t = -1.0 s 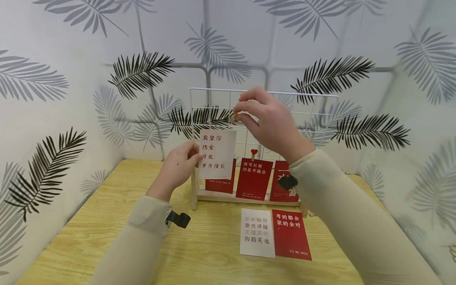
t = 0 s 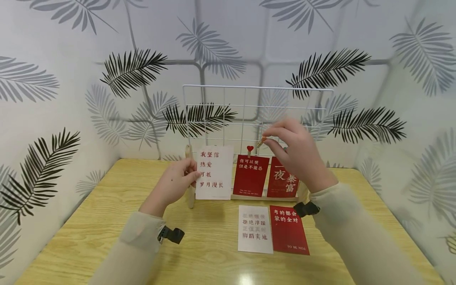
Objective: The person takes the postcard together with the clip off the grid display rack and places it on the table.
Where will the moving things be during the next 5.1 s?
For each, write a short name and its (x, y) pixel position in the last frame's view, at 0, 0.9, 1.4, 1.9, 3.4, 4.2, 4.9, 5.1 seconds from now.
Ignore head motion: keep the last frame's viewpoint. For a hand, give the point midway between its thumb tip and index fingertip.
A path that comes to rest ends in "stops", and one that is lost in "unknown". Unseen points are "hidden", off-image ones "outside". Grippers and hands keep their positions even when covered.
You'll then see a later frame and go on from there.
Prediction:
white postcard reading 我坚信热爱可抵岁月漫长: (214, 173) (219, 194) (221, 201) (219, 210) (219, 219) (220, 221) (223, 219) (223, 219)
wooden clip with orange top: (261, 142) (294, 173) (308, 184) (318, 197) (322, 213) stops
left hand: (204, 171) (207, 189) (208, 197) (208, 204) (206, 215) (207, 212) (218, 206) (224, 204)
right hand: (262, 139) (293, 169) (303, 179) (310, 191) (318, 206) (317, 199) (308, 183) (305, 176)

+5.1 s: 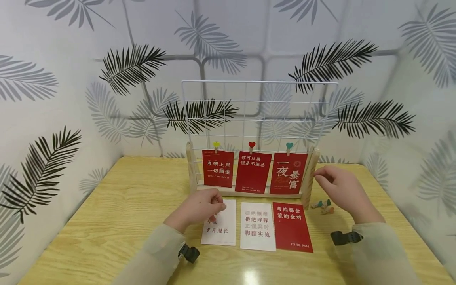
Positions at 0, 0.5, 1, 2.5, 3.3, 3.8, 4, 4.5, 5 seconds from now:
red postcard reading 一夜暴富: (288, 173) (288, 173) (288, 173) (288, 176) (282, 176) (282, 176) (281, 176) (275, 175) (269, 176)
left hand: (226, 201) (238, 196) (258, 184) (273, 175) (268, 173) (268, 173) (267, 173) (262, 172) (254, 175)
right hand: (308, 173) (297, 162) (291, 149) (285, 145) stops

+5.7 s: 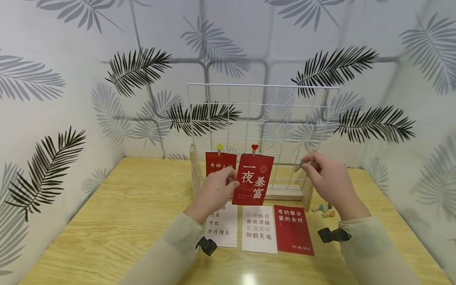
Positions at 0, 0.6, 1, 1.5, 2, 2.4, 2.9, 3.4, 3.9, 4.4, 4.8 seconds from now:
red postcard reading 一夜暴富: (253, 180) (226, 185) (208, 194) (187, 205) (184, 219) (181, 225) (179, 228) (176, 216) stops
wooden clip with teal heart: (299, 166) (309, 180) (314, 190) (317, 199) (317, 214) (315, 225) stops
left hand: (239, 179) (213, 184) (196, 192) (177, 201) (175, 216) (172, 219) (171, 218) (180, 206) (199, 203) (212, 201) (223, 194)
right hand: (297, 162) (305, 175) (308, 184) (312, 191) (312, 206) (310, 216) (308, 213) (305, 210) (301, 202) (294, 199) (284, 190)

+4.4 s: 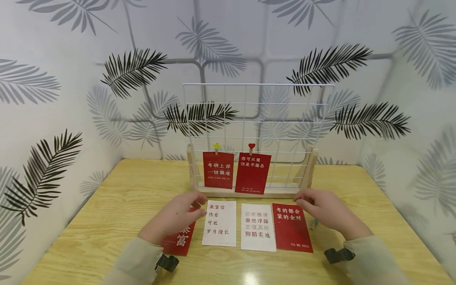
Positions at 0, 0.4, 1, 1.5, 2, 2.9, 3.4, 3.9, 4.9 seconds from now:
left hand: (210, 201) (221, 193) (231, 184) (237, 178) (239, 174) (243, 170) (243, 173) stops
right hand: (292, 197) (282, 189) (270, 172) (265, 162) (258, 152) (248, 147) stops

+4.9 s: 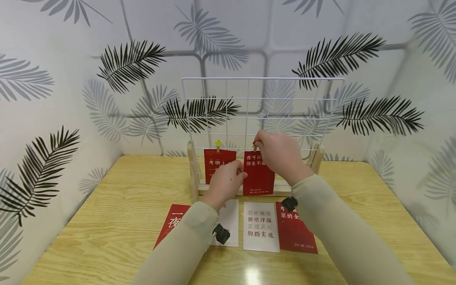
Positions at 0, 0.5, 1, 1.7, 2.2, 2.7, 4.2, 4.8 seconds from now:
red postcard reading 你可以哭但是不能怂: (259, 173) (253, 181) (232, 189) (193, 198) (159, 203) (137, 219) (139, 229) (139, 234)
wooden clip with red heart: (255, 146) (271, 148) (290, 159) (314, 173) (328, 192) (336, 209) (333, 220) hidden
left hand: (245, 172) (239, 178) (218, 185) (182, 191) (153, 196) (133, 207) (141, 205) (160, 197)
right hand: (255, 143) (270, 145) (288, 157) (309, 171) (322, 185) (329, 204) (322, 208) (312, 200)

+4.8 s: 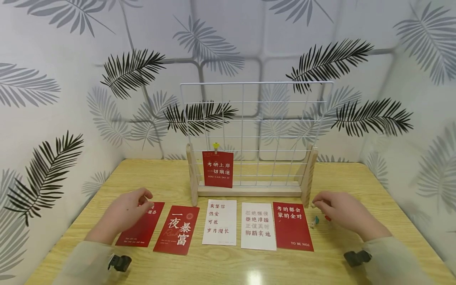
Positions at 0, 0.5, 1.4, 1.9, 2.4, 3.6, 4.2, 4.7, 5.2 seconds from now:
red postcard reading 考研上岸一切顺遂: (217, 169) (217, 169) (217, 169) (217, 169) (217, 169) (220, 175) (218, 176) stops
wooden clip with yellow top: (216, 147) (216, 147) (216, 147) (216, 147) (216, 147) (215, 149) (217, 149) (223, 150) (231, 154)
left hand: (160, 198) (175, 192) (203, 179) (207, 165) (210, 163) (210, 167) stops
right hand: (308, 200) (297, 192) (263, 175) (242, 163) (221, 148) (219, 149) (221, 147) (226, 148) (233, 152)

